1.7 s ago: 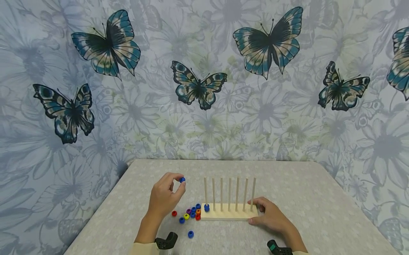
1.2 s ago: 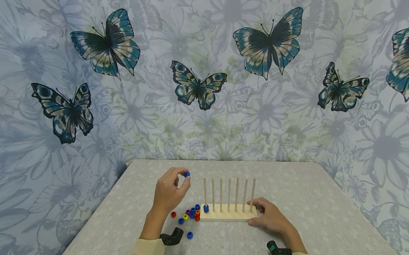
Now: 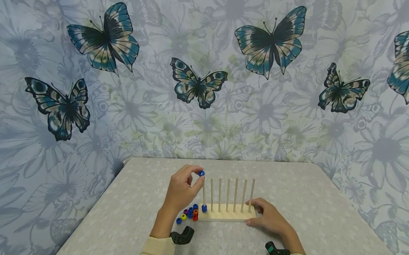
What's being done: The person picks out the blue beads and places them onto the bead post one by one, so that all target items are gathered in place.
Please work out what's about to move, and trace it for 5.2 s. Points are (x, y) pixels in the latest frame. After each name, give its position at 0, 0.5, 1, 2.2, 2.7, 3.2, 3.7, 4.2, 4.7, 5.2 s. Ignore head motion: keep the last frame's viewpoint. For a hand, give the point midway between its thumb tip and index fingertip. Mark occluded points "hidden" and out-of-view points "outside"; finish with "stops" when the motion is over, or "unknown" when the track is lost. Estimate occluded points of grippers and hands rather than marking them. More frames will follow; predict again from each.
blue bead: (201, 174) (203, 175) (203, 175) (204, 178) (204, 178) (204, 205) stops
left hand: (198, 174) (201, 176) (201, 176) (200, 178) (200, 179) (200, 178) (198, 176) (194, 175) (184, 179) (172, 185)

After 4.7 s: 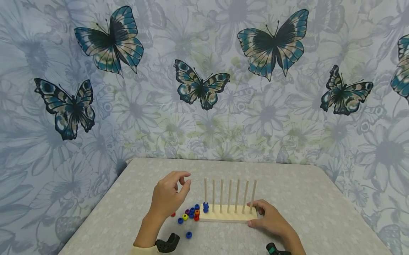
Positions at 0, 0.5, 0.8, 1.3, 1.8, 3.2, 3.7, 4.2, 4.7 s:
left hand: (186, 179) (175, 185) (169, 190) (169, 195) (170, 202) (175, 216) (178, 221) stops

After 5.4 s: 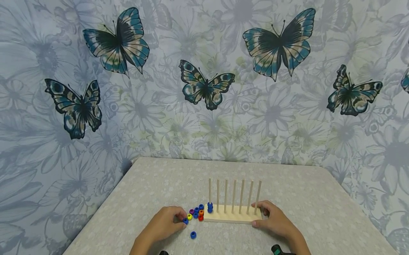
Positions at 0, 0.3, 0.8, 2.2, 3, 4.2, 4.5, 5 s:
blue bead: (186, 221) (186, 221) (185, 221) (187, 216) (183, 206) (186, 180) (190, 174) (196, 171)
left hand: (182, 223) (182, 223) (182, 223) (181, 218) (179, 207) (181, 182) (185, 176) (191, 173)

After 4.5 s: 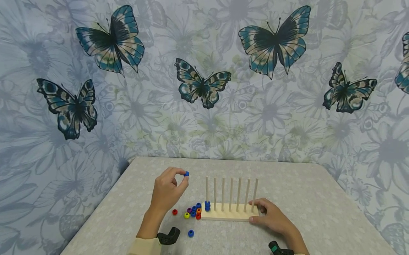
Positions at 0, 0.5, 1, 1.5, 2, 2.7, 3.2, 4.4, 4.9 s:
blue bead: (187, 174) (192, 170) (198, 167) (201, 171) (205, 174) (206, 176) (207, 176) (207, 185) (207, 200)
left hand: (182, 176) (188, 172) (193, 170) (196, 173) (201, 176) stops

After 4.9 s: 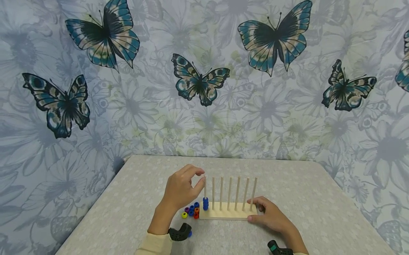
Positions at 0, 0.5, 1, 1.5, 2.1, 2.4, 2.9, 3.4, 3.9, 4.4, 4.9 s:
left hand: (199, 176) (194, 175) (192, 174) (191, 175) (186, 184) (185, 192) (183, 199) (186, 209) (187, 221) (185, 231) (184, 235)

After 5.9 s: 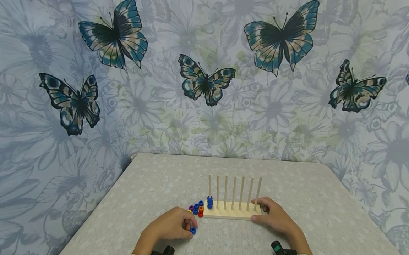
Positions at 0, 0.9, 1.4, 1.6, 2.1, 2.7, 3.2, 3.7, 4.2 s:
blue bead: (193, 231) (193, 231) (194, 230) (194, 228) (195, 214) (194, 209) (185, 196) (184, 186) (188, 179)
left hand: (189, 233) (189, 233) (189, 233) (190, 231) (191, 217) (191, 211) (182, 197) (181, 187) (185, 179)

